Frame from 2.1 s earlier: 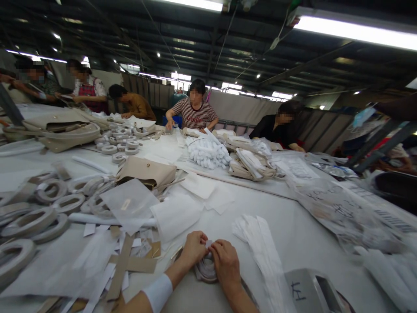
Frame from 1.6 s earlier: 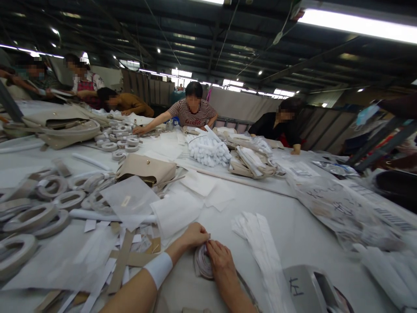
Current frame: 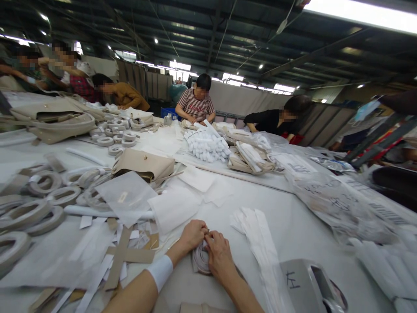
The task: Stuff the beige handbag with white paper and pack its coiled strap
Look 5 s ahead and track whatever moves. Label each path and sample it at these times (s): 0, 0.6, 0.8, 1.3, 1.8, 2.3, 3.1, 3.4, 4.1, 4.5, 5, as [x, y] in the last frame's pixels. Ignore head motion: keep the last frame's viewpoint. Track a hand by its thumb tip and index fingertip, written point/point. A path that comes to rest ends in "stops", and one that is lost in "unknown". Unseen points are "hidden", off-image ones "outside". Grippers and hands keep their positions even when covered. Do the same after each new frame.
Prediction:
left hand: [208, 230]/[206, 234] [205, 234]/[207, 239] [206, 238]/[207, 242] [208, 248]/[206, 252] [203, 250]/[207, 245] [203, 248]/[203, 240] [200, 249]/[202, 244] stops
right hand: [210, 247]/[202, 239] [212, 247]/[211, 233] [212, 246]/[206, 237] [211, 246]/[210, 237] [208, 247]/[204, 245] [208, 246]/[204, 245] [304, 269]/[299, 258] outside outside outside outside

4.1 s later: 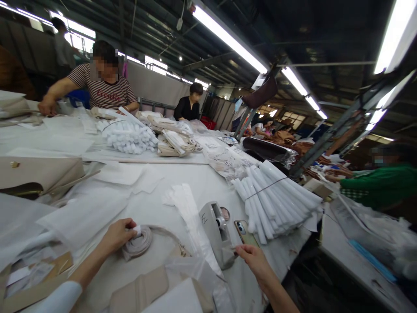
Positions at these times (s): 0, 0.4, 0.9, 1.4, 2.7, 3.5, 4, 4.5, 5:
left hand: [134, 232]/[135, 229] [134, 232]/[135, 229] [134, 230]/[136, 227] [133, 229]/[136, 224] [131, 230]/[136, 229] [127, 230]/[135, 229] [128, 229]/[134, 230] [141, 226]/[137, 225] [143, 227]/[140, 225]
right hand: [235, 245]/[235, 255] [241, 262]/[240, 271] [240, 260]/[241, 268] [210, 225]/[210, 229] [140, 226]/[139, 229] [141, 227]/[141, 223] [143, 226]/[143, 215] [136, 231]/[136, 215] [189, 208]/[190, 192]

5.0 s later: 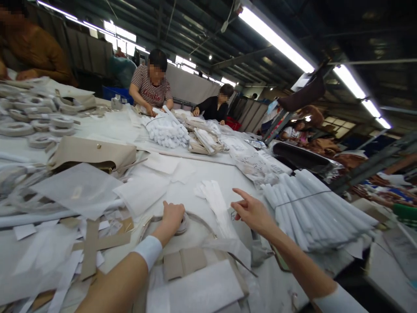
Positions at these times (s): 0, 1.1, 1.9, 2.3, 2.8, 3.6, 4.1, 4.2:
coiled beige strap: [180, 223] hidden [194, 246] stops
translucent white wrapping strip: [229, 249] [244, 256] [230, 312] outside outside outside outside outside
left hand: [184, 213]/[181, 211] [210, 247]/[204, 227] outside/[221, 303] outside/[222, 296] outside/[221, 302] outside/[221, 305] outside/[220, 301] outside/[219, 300]
right hand: [235, 203]/[233, 189] [251, 256]/[248, 239] outside outside [223, 300]/[213, 283] outside outside outside

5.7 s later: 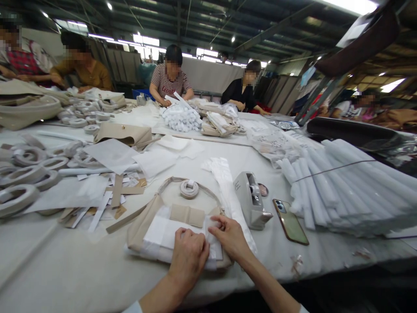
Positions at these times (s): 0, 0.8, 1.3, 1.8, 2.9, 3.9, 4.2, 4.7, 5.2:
translucent white wrapping strip: [212, 237] [212, 228] [210, 226] [212, 227] [214, 235] [211, 229] stops
left hand: [205, 241]/[204, 250] [219, 271]/[213, 238] [219, 270]/[213, 239] [218, 266]/[213, 239] [219, 267]/[213, 238] [209, 261]/[213, 242] [210, 262]/[214, 243] [211, 263]/[214, 243] [216, 266]/[213, 240]
right hand: [211, 227]/[210, 219] [213, 225]/[215, 211] [213, 216]/[214, 207] [213, 204]/[211, 200] [214, 235]/[202, 228] [266, 210]/[264, 214] [275, 224]/[273, 229] [277, 240]/[278, 247] [229, 222]/[231, 228]

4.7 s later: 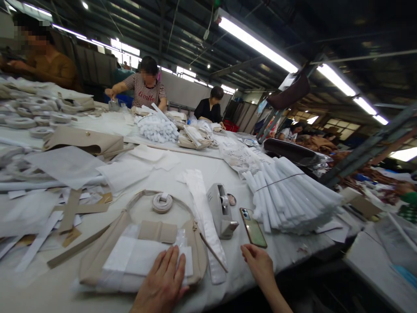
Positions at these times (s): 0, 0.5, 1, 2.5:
left hand: [181, 276]/[184, 254] [186, 279]/[183, 251] [188, 279]/[183, 250] [189, 268]/[184, 249]
right hand: [240, 242]/[241, 249] [199, 231]/[200, 236] [179, 229]/[182, 232] [179, 222]/[178, 216]

